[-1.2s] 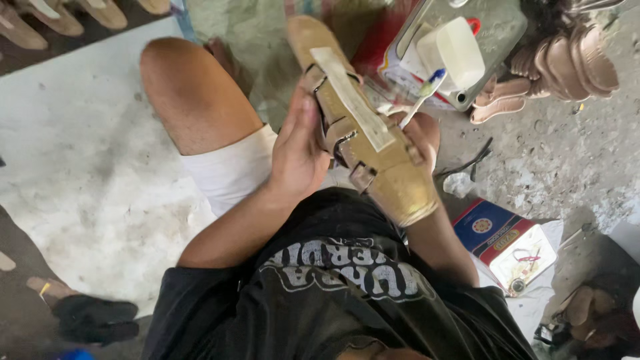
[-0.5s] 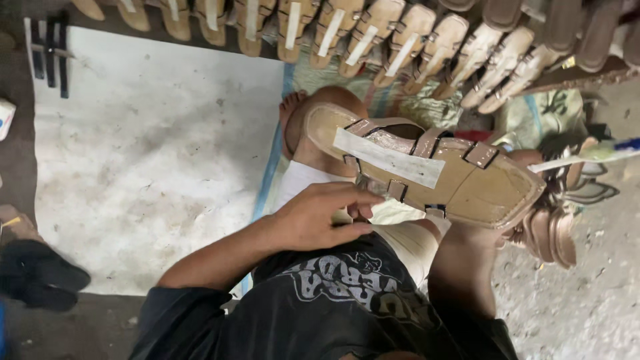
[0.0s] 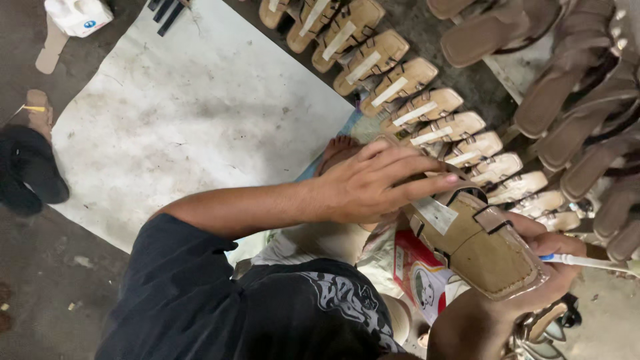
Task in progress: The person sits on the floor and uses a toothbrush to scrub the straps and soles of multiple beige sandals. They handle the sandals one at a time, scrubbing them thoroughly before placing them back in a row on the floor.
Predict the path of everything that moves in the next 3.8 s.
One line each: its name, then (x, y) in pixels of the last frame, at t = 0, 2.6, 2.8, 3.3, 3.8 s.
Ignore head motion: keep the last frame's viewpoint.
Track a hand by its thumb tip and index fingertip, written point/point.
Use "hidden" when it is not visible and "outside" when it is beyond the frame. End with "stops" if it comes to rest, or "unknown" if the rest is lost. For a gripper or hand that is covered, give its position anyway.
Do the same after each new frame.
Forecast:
blue and white toothbrush: (590, 263) (447, 240) (457, 288) (437, 355) (515, 347)
beige strappy sandal: hidden outside (471, 212) (427, 320) (383, 323)
left hand: (400, 201)/(448, 180) (343, 33)/(343, 18) (406, 249)/(408, 237) (460, 297)/(461, 284) (419, 277)/(414, 292)
right hand: (509, 247)/(536, 244) (419, 230)/(427, 234) (417, 275)/(435, 277) (408, 356)/(411, 353) (511, 354)/(521, 348)

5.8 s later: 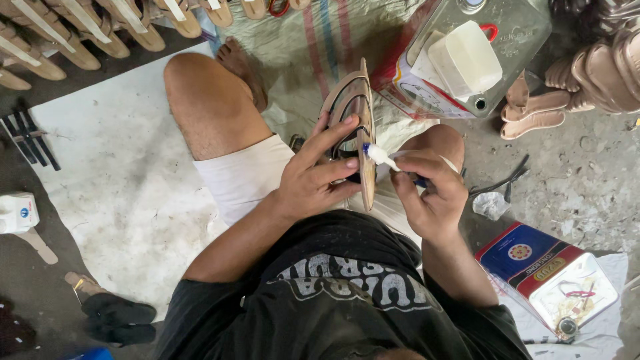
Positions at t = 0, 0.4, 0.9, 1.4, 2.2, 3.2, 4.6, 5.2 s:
blue and white toothbrush: (394, 165) (404, 167) (393, 182) (411, 153) (388, 156) (388, 177) hidden (398, 178)
beige strappy sandal: (358, 135) (366, 152) (360, 153) (355, 172) (340, 184) (331, 184) (334, 175) (357, 182)
left hand: (366, 189)/(354, 163) (366, 202)/(360, 154) (366, 202)/(353, 129) (353, 190)/(368, 126) (326, 151)/(353, 96) (319, 143)/(340, 95) (307, 144)/(341, 142) (349, 175)/(334, 111)
right hand: (398, 174)/(401, 164) (407, 170)/(415, 161) (398, 182)/(402, 178) (413, 156)/(422, 148) (396, 154)/(404, 150) (399, 170)/(401, 165) (487, 72)/(492, 70) (406, 180)/(407, 172)

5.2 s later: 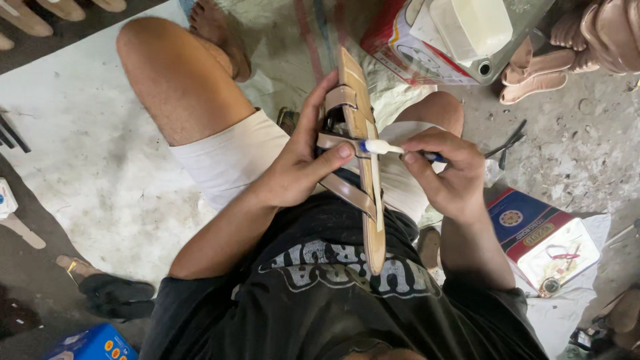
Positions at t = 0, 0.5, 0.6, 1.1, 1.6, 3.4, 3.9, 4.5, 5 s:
blue and white toothbrush: (401, 151) (399, 163) (397, 156) (398, 158) (380, 186) hidden (448, 124) (404, 144) (403, 172)
beige strappy sandal: (358, 158) (348, 149) (351, 150) (352, 158) (321, 127) (312, 93) (340, 82) (354, 96) (340, 87)
left hand: (349, 151)/(331, 77) (341, 141)/(314, 72) (343, 145)/(319, 76) (347, 153)/(323, 85) (301, 131)/(271, 62) (307, 120)/(329, 106) (335, 129)/(358, 116) (355, 145)/(374, 129) (346, 131)/(364, 107)
right hand: (409, 154)/(411, 145) (409, 161)/(410, 156) (411, 158)/(413, 153) (412, 158)/(414, 153) (391, 183)/(390, 171) (504, 16)/(499, 8) (454, 129)/(456, 117) (411, 146)/(416, 141) (415, 167)/(417, 164)

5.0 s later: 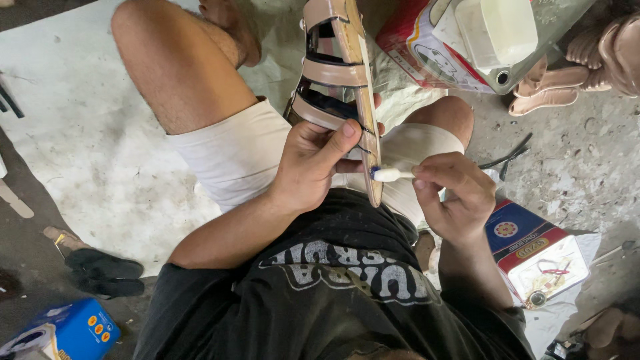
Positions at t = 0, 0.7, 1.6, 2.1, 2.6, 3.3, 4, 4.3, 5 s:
blue and white toothbrush: (405, 175) (406, 178) (443, 167) (472, 141) (393, 144) (415, 143) (417, 144) (433, 126) (414, 136)
beige strappy sandal: (350, 82) (353, 88) (383, 68) (394, 97) (366, 95) (384, 136) (381, 151) (377, 136) (371, 141)
left hand: (353, 128)/(372, 105) (355, 133)/(373, 111) (376, 135)/(382, 116) (382, 129)/(376, 93) (356, 139)/(356, 141) (370, 166)/(370, 114) (369, 185)/(375, 82) (361, 155)/(379, 92) (359, 132)/(379, 80)
right hand: (418, 171)/(421, 168) (419, 172)/(422, 172) (420, 134)/(441, 133) (436, 145)/(455, 131) (400, 154)/(405, 144) (421, 149)/(427, 143) (431, 143)/(435, 139) (445, 128)/(452, 121) (428, 137)/(433, 131)

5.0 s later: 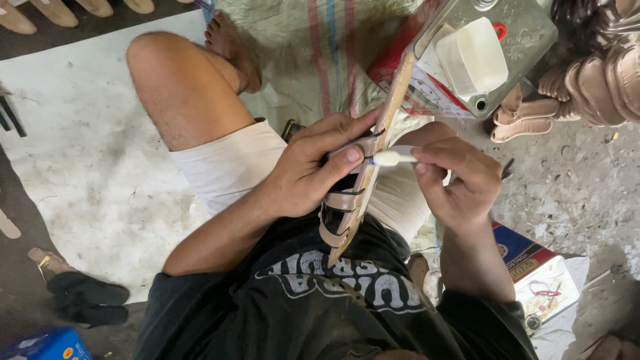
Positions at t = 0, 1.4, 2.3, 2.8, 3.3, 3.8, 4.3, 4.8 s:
blue and white toothbrush: (406, 158) (506, 78) (425, 154) (384, 181) (389, 175) (386, 203) (465, 170) hidden
beige strappy sandal: (368, 160) (343, 159) (350, 136) (349, 144) (357, 150) (353, 150) (340, 132) (296, 14)
left hand: (358, 152)/(375, 107) (314, 116)/(347, 118) (342, 158)/(340, 94) (343, 181)/(334, 102) (351, 185)/(345, 111) (347, 172)/(338, 104) (312, 150)/(323, 101) (288, 99)/(247, 28)
right hand: (419, 159)/(423, 153) (513, 89)/(515, 76) (430, 162)/(432, 150) (394, 181)/(397, 176) (398, 180)/(401, 173) (398, 197)/(402, 192) (440, 180)/(422, 175) (403, 9)/outside

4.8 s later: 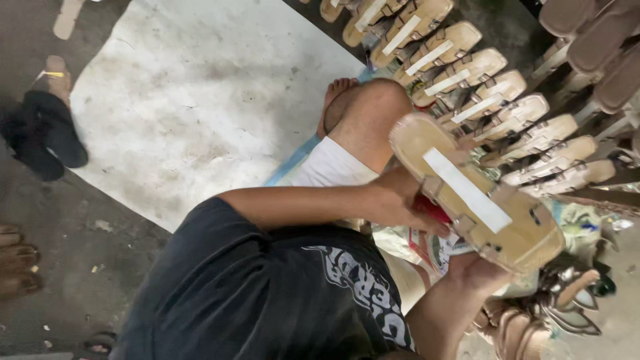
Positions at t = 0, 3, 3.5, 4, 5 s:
blue and white toothbrush: hidden (415, 195) (409, 241) (427, 253) (416, 214)
right hand: (523, 249)/(515, 210) (376, 210)/(378, 209) (377, 244)/(375, 239) (393, 240)/(390, 233) (401, 202)/(394, 215)

